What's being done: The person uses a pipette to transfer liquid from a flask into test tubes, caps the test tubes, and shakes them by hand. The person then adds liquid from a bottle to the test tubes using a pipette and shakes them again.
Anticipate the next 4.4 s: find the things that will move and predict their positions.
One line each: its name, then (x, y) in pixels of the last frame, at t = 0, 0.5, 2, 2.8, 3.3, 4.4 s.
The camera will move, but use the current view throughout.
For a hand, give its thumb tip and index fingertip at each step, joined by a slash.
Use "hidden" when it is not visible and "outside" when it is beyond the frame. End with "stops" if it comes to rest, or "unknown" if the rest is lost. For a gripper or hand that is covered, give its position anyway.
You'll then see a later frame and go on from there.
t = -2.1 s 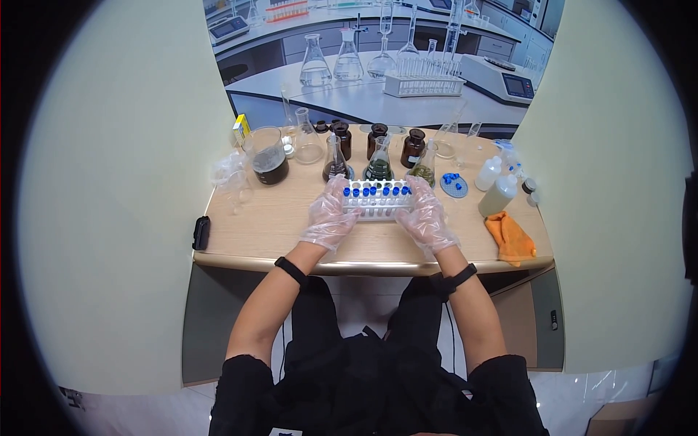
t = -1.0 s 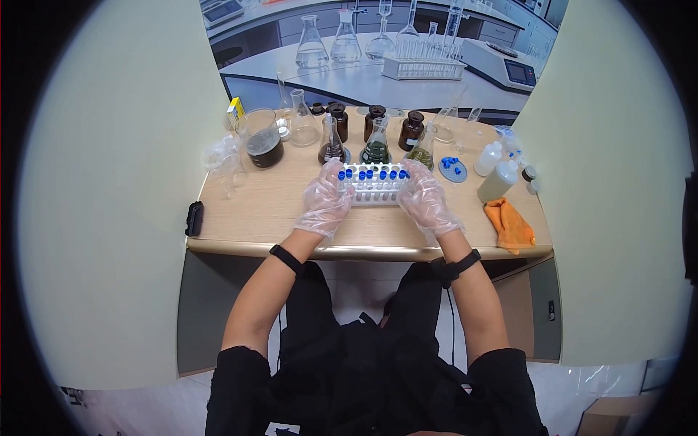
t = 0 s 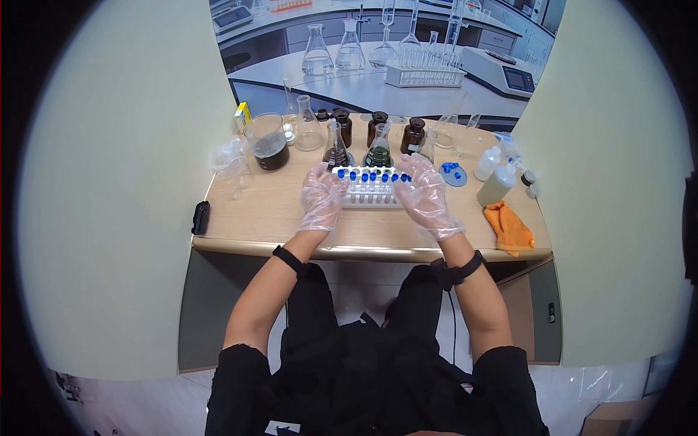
clear test tube: (341, 186) (360, 198) hidden hidden hidden hidden
clear test tube: (353, 190) (353, 190) (353, 190) (353, 190) (353, 190) (352, 170)
blue test tube cap: (341, 173) hidden (442, 203) stops
blue test tube cap: (352, 177) (352, 177) (352, 177) (352, 177) (352, 177) (361, 156)
left hand: (348, 183)/(337, 174) (371, 200)/(377, 193) (256, 127)/(249, 121) (275, 125)/(275, 115) (338, 169)/(336, 153) (358, 181)/(353, 164)
right hand: (400, 182)/(401, 167) (375, 191)/(374, 186) (447, 220)/(448, 218) (439, 226)/(438, 224) (387, 190)/(386, 181) (358, 162)/(364, 161)

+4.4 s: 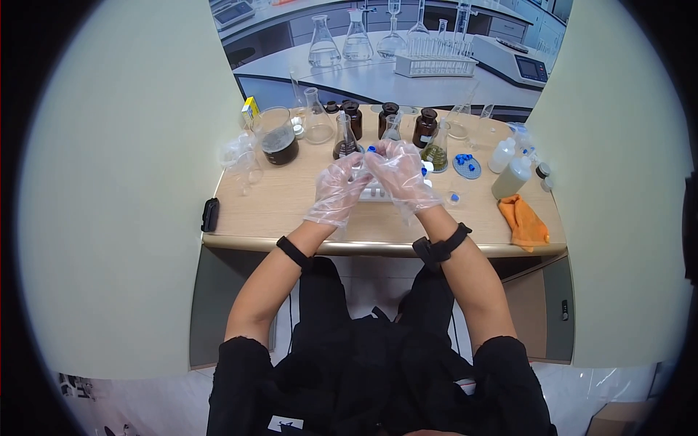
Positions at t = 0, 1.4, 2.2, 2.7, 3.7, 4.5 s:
left hand: (369, 175)/(364, 158) (290, 143)/(286, 137) (260, 123)/(256, 117) (261, 125)/(260, 120) (360, 162)/(366, 145) (378, 186)/(371, 176)
right hand: (368, 157)/(376, 155) (428, 182)/(423, 163) (425, 190)/(423, 164) stops

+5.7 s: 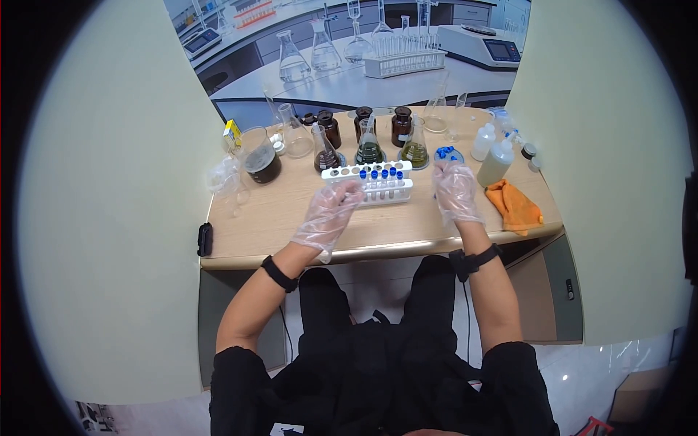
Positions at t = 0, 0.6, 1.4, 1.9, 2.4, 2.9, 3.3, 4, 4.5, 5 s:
left hand: (361, 196)/(358, 187) (293, 168)/(291, 161) (244, 150)/(243, 148) (241, 150)/(239, 146) (257, 135)/(257, 130) (347, 169)/(345, 156) (360, 183)/(357, 174) (369, 174)/(358, 164) (375, 182)/(370, 177) (365, 186)/(361, 180)
right hand: (435, 171)/(435, 169) (408, 184)/(401, 164) (404, 189)/(401, 163) (404, 189)/(401, 163) (403, 190)/(402, 162) (403, 190)/(401, 163) (404, 190)/(402, 162) (404, 190)/(402, 163) (388, 170)/(386, 165) (438, 174)/(439, 169)

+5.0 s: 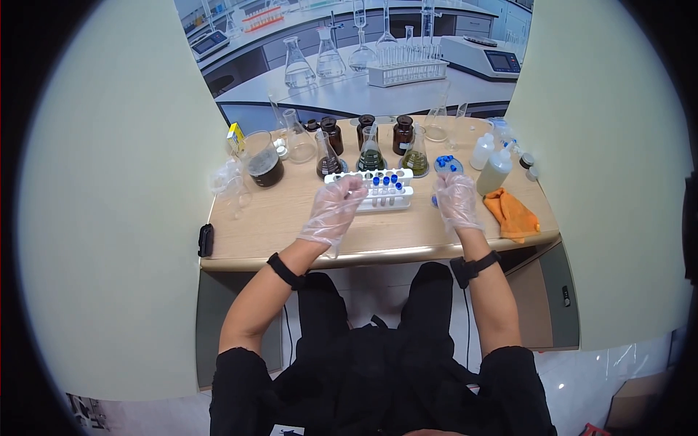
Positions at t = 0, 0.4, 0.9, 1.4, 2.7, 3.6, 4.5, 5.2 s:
clear test tube: (376, 194) (376, 194) (376, 194) (376, 194) (376, 194) (376, 194) (365, 181) (354, 180)
left hand: (367, 191)/(364, 186) (348, 181)/(343, 177) (288, 167)/(285, 164) (252, 147)/(248, 144) (260, 139)/(259, 132) (370, 186)/(368, 179) (368, 191)/(361, 175) (364, 178)/(362, 173)
right hand: (438, 182)/(439, 177) (416, 188)/(416, 170) (452, 189)/(450, 176) (407, 184)/(399, 170) (409, 185)/(400, 171) (406, 185)/(399, 171) (375, 177)/(377, 168) (453, 158)/(455, 158)

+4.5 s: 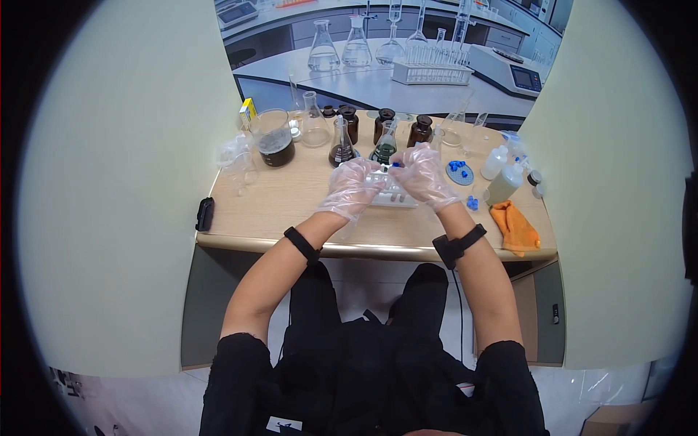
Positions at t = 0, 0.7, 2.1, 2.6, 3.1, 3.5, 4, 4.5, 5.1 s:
clear test tube: (399, 189) (399, 189) (399, 189) (399, 189) (399, 189) (399, 189) (399, 189) (399, 188) (399, 168)
blue test tube cap: (401, 177) (401, 177) (401, 177) (401, 177) (401, 177) (401, 177) (401, 177) (402, 177) (410, 158)
left hand: (385, 184)/(379, 168) (384, 170)/(381, 166) (266, 120)/(259, 121) (270, 118)/(265, 115) (266, 116)/(264, 111) (374, 145)/(379, 125) (394, 179)/(399, 171) (401, 190)/(394, 178) (405, 173)/(400, 171)
right hand: (394, 171)/(397, 163) (471, 165)/(472, 165) (423, 184)/(419, 169) (425, 185)/(419, 168) (424, 186)/(420, 168) (424, 185)/(420, 168) (424, 186)/(420, 168) (425, 185)/(420, 169) (425, 164)/(424, 161)

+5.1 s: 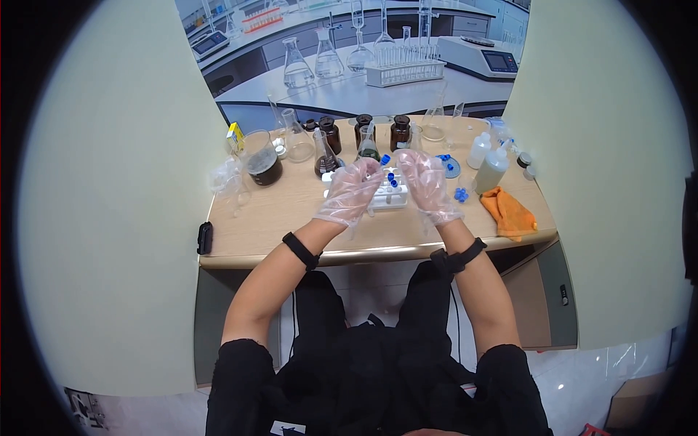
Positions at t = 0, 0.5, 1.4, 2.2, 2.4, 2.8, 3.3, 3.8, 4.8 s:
clear test tube: (375, 171) (356, 175) hidden hidden hidden hidden hidden hidden hidden
left hand: (381, 175)/(377, 173) (371, 173)/(368, 169) (248, 150)/(246, 149) (249, 144)/(239, 143) (250, 146)/(243, 143) (247, 140)/(247, 136) (376, 158)/(377, 146) (386, 183)/(386, 178) (373, 194)/(368, 177)
right hand: (399, 163)/(399, 161) (445, 167)/(446, 166) (407, 183)/(401, 167) (408, 185)/(402, 164) (409, 185)/(401, 165) (409, 186)/(401, 164) (408, 185)/(401, 164) (408, 187)/(402, 167) (387, 175)/(395, 166)

